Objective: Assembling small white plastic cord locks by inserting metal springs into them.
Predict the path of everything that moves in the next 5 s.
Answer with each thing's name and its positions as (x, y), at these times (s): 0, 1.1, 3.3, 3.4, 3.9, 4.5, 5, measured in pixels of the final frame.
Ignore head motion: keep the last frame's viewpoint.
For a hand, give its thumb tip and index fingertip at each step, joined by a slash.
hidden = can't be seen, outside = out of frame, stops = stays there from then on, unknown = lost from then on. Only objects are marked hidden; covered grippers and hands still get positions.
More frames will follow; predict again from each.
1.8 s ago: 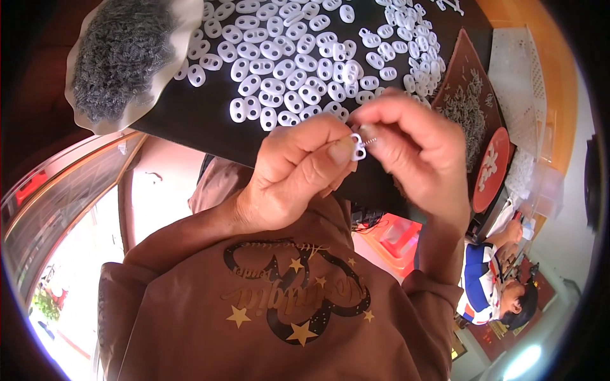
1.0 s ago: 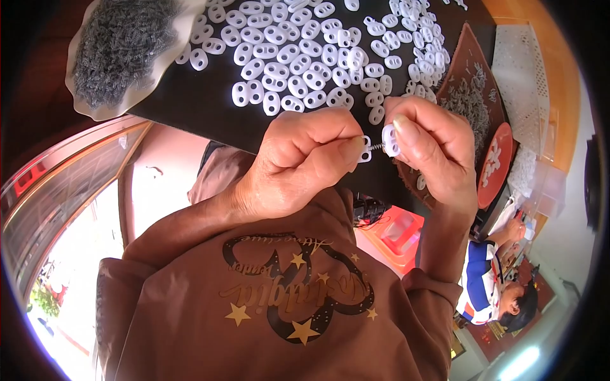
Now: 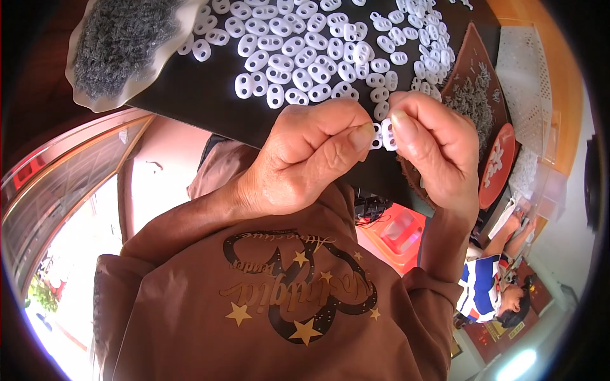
white cord lock plunger: (376, 136) (375, 121) hidden hidden hidden hidden hidden
white oval cord lock housing: (389, 134) (386, 118) hidden hidden (370, 157) (386, 137) hidden
left hand: (364, 136)/(363, 152) (363, 124)/(365, 140) (367, 151)/(363, 154) (366, 154)/(365, 151) (357, 152)/(350, 161) (363, 142)/(364, 151) (358, 154)/(359, 162)
right hand: (390, 117)/(397, 130) (360, 139)/(381, 104) (363, 154)/(389, 166) (364, 154)/(391, 166) (370, 162)/(389, 157) (406, 131)/(411, 136) (509, 162)/(503, 172)

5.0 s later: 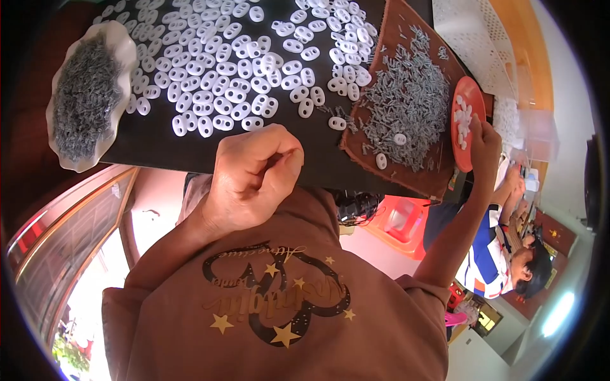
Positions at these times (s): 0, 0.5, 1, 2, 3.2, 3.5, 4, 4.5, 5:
white cord lock plunger: (284, 29) (284, 29) (278, 35) (291, 34) (294, 127) (295, 133) (297, 141) (299, 142) (300, 145)
left hand: (288, 156)/(290, 163) (297, 160)/(298, 163) (300, 157)/(298, 161) (297, 156)/(297, 159) (275, 132)/(286, 133) (283, 143)/(285, 138) (284, 140)/(292, 144) (285, 142)/(291, 143) (290, 145)/(291, 147)
right hand: (477, 116)/(476, 128) (331, 23)/(326, 9) (293, 30)/(294, 17) (289, 28)/(293, 28) (298, 122)/(301, 113) (292, 136)/(313, 132) (420, 40)/(421, 39) (398, 26)/(408, 31) (405, 26)/(410, 30)

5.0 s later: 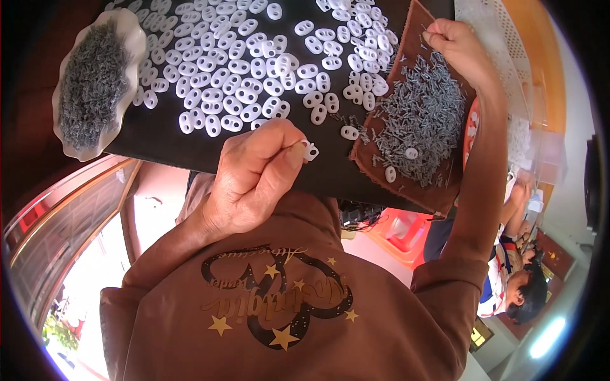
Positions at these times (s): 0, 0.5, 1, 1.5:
white cord lock plunger: (309, 151) (312, 147) (283, 129) (264, 113)
left hand: (298, 151)/(299, 153) (290, 144)/(305, 153) (263, 123)/(294, 122) (244, 107)/(258, 133)
right hand: (427, 35)/(431, 40) (433, 42)/(437, 47) (321, 116)/(313, 108) (314, 134)/(302, 113)

